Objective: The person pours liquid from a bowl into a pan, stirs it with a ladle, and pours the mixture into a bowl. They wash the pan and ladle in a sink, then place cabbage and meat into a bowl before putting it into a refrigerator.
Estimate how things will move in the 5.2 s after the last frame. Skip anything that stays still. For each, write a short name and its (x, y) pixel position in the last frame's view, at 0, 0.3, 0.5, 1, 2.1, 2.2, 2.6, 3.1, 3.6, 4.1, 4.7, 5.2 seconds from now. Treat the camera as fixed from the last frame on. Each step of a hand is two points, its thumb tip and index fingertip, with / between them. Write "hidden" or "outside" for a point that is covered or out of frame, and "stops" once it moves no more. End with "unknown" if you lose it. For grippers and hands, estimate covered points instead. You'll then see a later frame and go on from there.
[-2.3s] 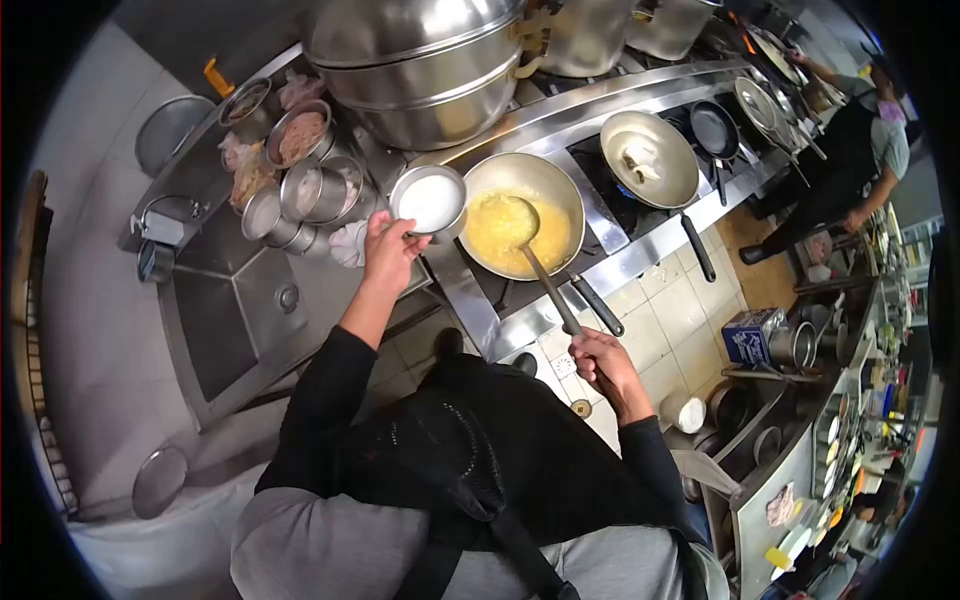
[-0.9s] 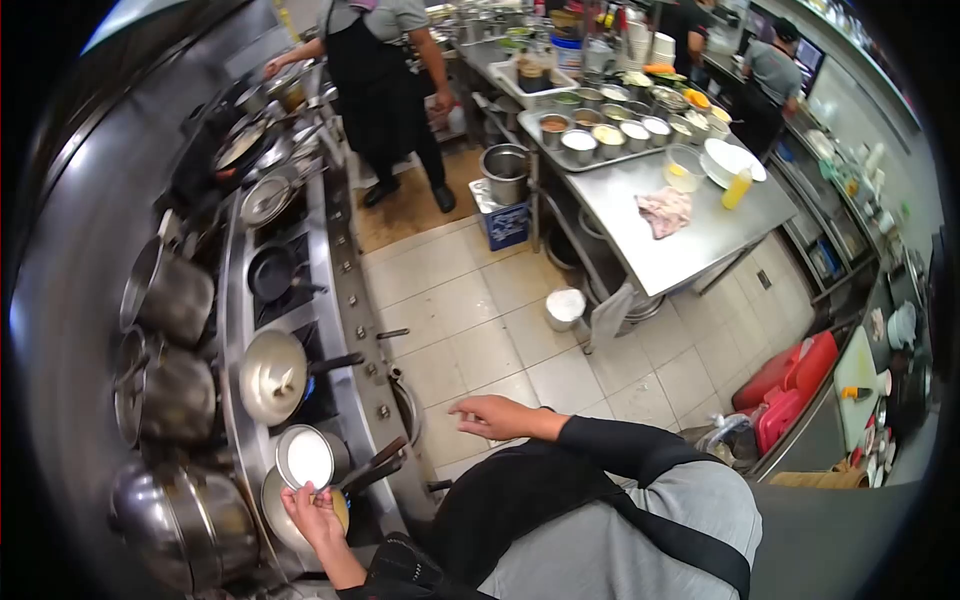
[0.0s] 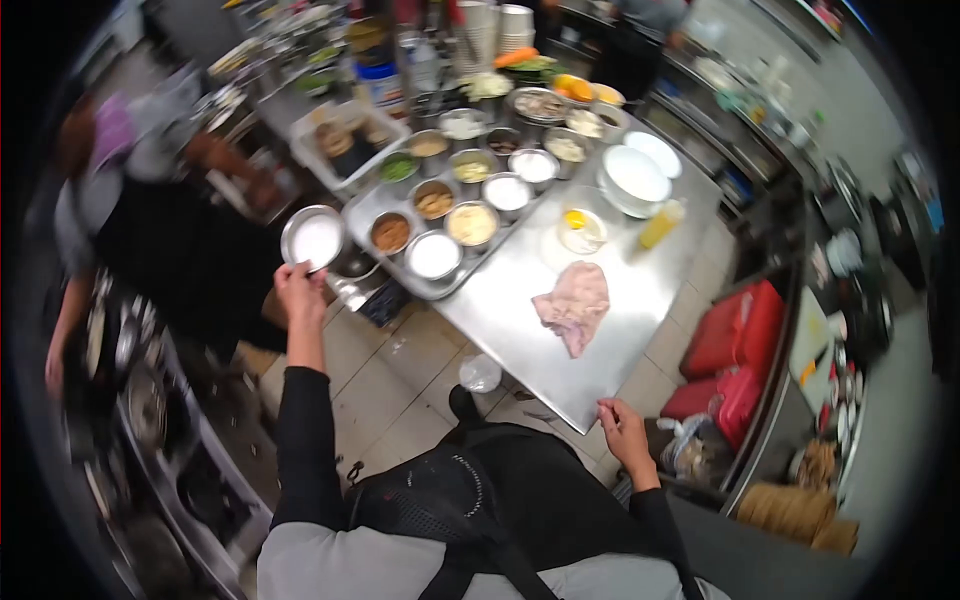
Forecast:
small steel bowl of white liquid: (314, 238) (344, 194) (358, 197) (365, 201) (365, 201) (365, 201) (365, 201) (365, 201) (365, 201) (365, 201) hidden hidden
pink cloth: (573, 306) (573, 306) (569, 304) (525, 326) stops
squeeze bottle of yellow oil: (660, 225) (660, 225) (660, 225) (660, 225) (642, 304) (653, 288) (673, 246) (672, 248) (672, 248) (672, 248) (612, 411) outside
left hand: (307, 260)/(293, 264) (336, 213)/(322, 212) (347, 213)/(334, 213) (359, 248)/(358, 248) (565, 296)/(562, 291) (493, 313)/(490, 314) (428, 476)/(422, 488) (488, 533)/(471, 532) outside outside (505, 597)/(502, 594) outside
right hand: (602, 411)/(601, 405) (607, 317)/(609, 308) (572, 297)/(576, 280) (649, 253)/(673, 251) (653, 325)/(648, 295) (661, 303)/(660, 276) (672, 255)/(685, 241) (603, 241)/(596, 233) (521, 505)/(512, 498) (635, 313)/(652, 312) (627, 264)/(621, 233) outside

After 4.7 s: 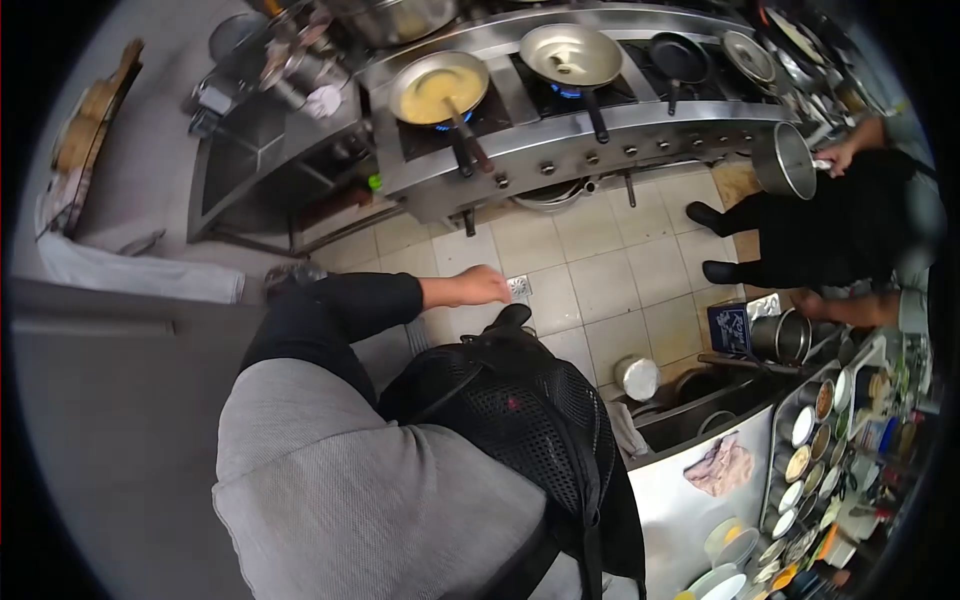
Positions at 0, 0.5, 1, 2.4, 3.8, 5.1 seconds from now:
long metal ladle: (458, 122) (458, 122) (458, 122) (494, 97) (477, 101) (481, 119)
squeeze bottle of yellow oil: (696, 531) (719, 307) (448, 57) (388, 84) (377, 84) (624, 453)
left hand: (507, 299)/(506, 295) (665, 330)/(709, 252) (474, 105)/(481, 69) (381, 88)/(383, 85) (385, 103)/(376, 91) (590, 417)/(631, 411)
right hand: (715, 566)/(727, 569) (707, 329)/(738, 295) (476, 44)/(479, 31) (499, 134)/(505, 122) (510, 141)/(508, 124) (596, 423)/(632, 420)

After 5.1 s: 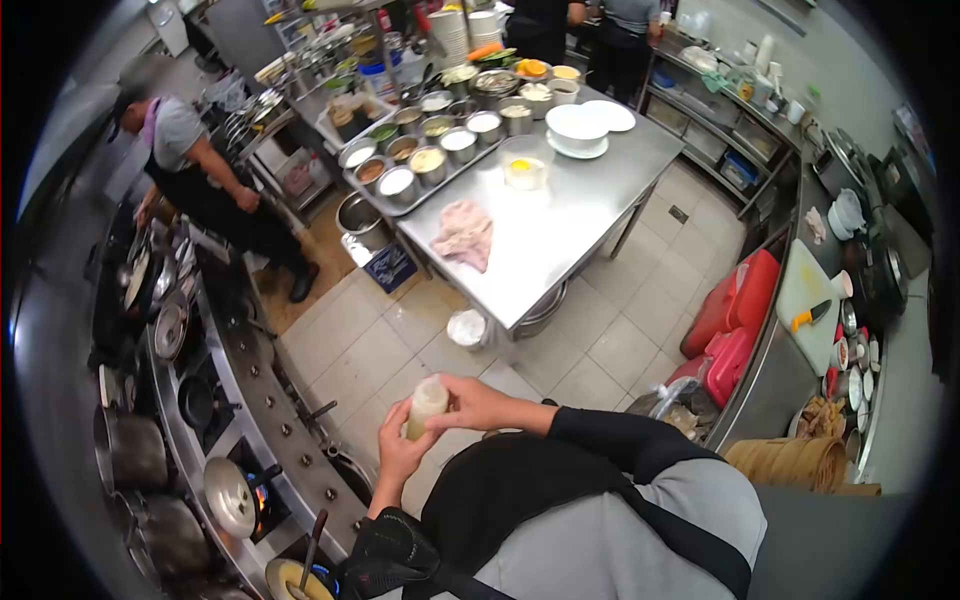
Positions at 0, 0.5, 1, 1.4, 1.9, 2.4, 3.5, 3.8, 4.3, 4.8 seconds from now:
pink cloth: (463, 234) (467, 222) (483, 184) (505, 169) (483, 179) stops
squeeze bottle of yellow oil: (426, 408) (623, 294) (710, 265) (796, 232) (844, 260) stops
left hand: (439, 428)/(419, 398) (473, 227)/(478, 213) (492, 175)/(491, 171) (548, 156)/(534, 158) (592, 201)/(572, 202) (629, 339)/(607, 342) (533, 502)/(535, 504) (416, 564)/(421, 552) (326, 577)/(329, 565) (345, 584)/(353, 588)
right hand: (432, 429)/(422, 396) (635, 286)/(642, 268) (723, 244)/(734, 247) (803, 220)/(813, 223) (846, 245)/(861, 255) (719, 238)/(709, 231) (416, 314)/(403, 310) (353, 479)/(334, 480) (315, 552)/(297, 550) (328, 545)/(310, 544)

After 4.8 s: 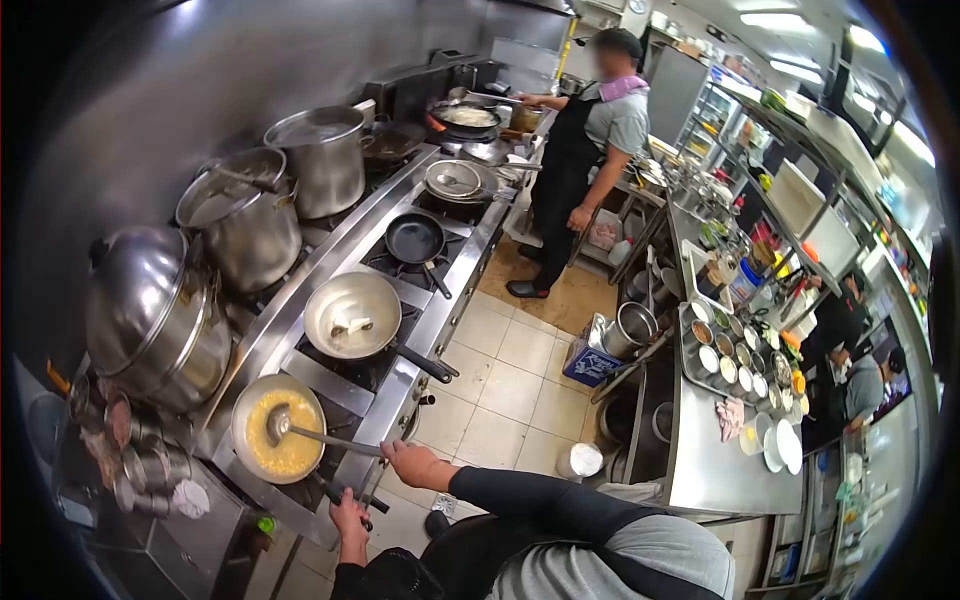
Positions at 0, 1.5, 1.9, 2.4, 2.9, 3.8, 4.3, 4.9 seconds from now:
metal pan with black handle: (279, 429) (765, 392) (814, 405) (806, 409) (806, 404) (812, 397) stops
long metal ladle: (326, 438) (808, 426) (843, 423) (833, 426) (831, 427) (832, 441) (815, 460) (806, 459)
left hand: (348, 490)/(347, 498) (738, 453)/(734, 446) (787, 450)/(784, 443) (785, 456)/(783, 450) (785, 448)/(782, 443) (782, 434)/(780, 427) stops
right hand: (402, 465)/(385, 443) (827, 474)/(830, 469) (855, 465)/(856, 459) (846, 459)/(845, 455) (843, 458)/(843, 456) (838, 479)/(838, 475) (822, 502)/(822, 498) (816, 499)/(821, 490)

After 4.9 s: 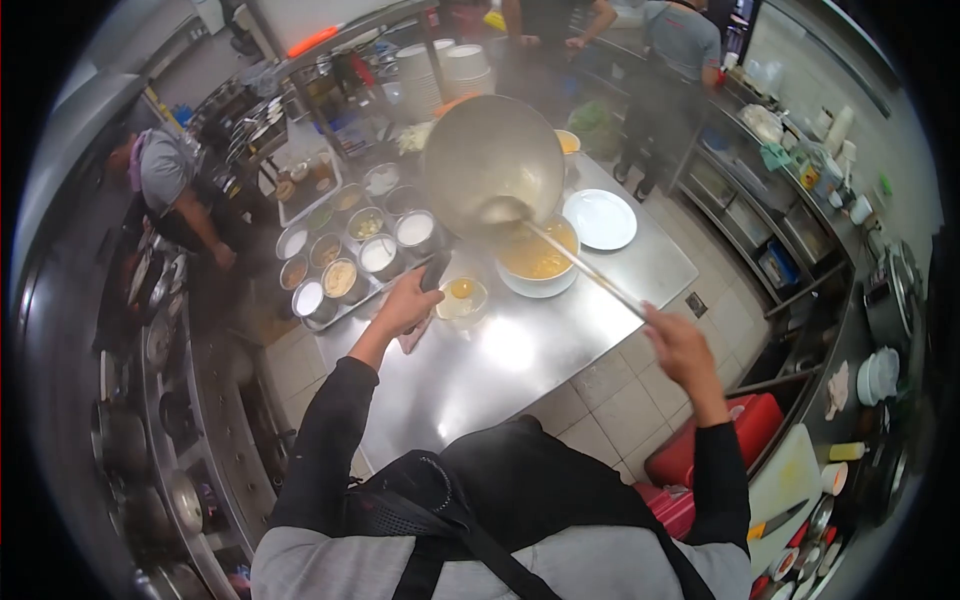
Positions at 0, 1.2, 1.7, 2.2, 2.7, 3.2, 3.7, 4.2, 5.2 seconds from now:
metal pan with black handle: (494, 168) (531, 177) (513, 152) (354, 261) (199, 504) outside outside outside outside
long metal ladle: (570, 258) (614, 261) (609, 259) (380, 334) (210, 538) (179, 574) outside outside outside
left hand: (440, 295)/(437, 270) (457, 296)/(444, 276) (469, 281)/(455, 267) (375, 444)/(368, 442) (281, 585)/(281, 584) outside outside outside unknown
right hand: (644, 325)/(644, 298) (665, 341)/(668, 318) (656, 375)/(657, 358) (481, 462)/(496, 449) (301, 581)/(300, 571) (228, 588)/(223, 580) outside outside outside

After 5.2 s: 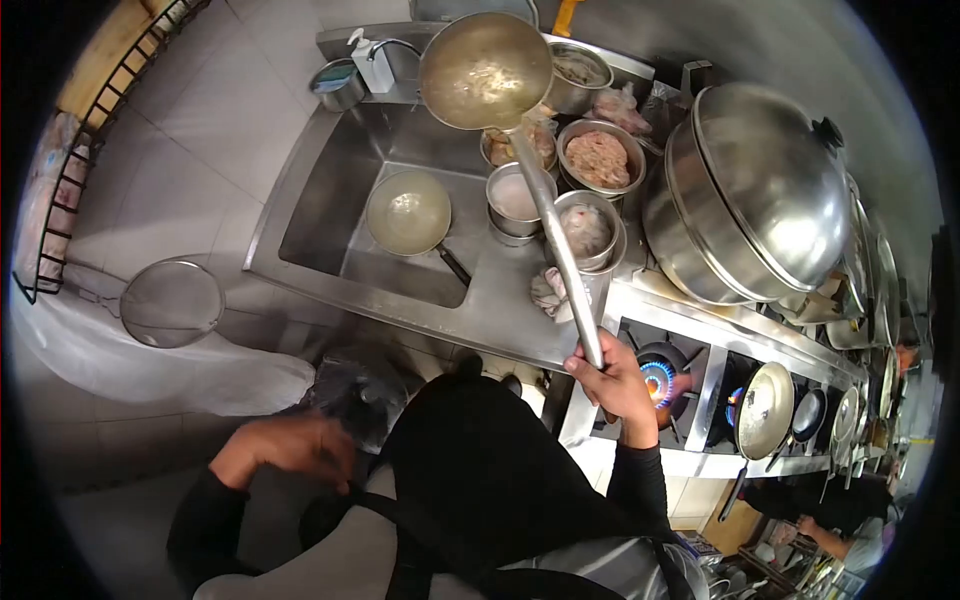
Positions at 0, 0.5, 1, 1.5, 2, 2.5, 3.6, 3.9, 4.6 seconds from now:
long metal ladle: (540, 195) (466, 218) (423, 184) (421, 199) (352, 172) (342, 156) (356, 173) (385, 169) (385, 172)
left hand: (343, 486)/(352, 478) (348, 183)/(354, 177) (342, 227)/(337, 219) (405, 110)/(409, 112) (358, 87)/(369, 88) (407, 119)/(405, 130) (392, 123)/(393, 133) (397, 125)/(398, 128) (387, 116)/(393, 118)
right hand: (570, 365)/(581, 362) (494, 348)/(498, 335) (434, 273)/(443, 281) (423, 259)/(425, 265) (365, 200)/(358, 206) (349, 198)/(350, 202) (361, 225)/(366, 224) (413, 230)/(412, 195) (422, 239)/(418, 206)

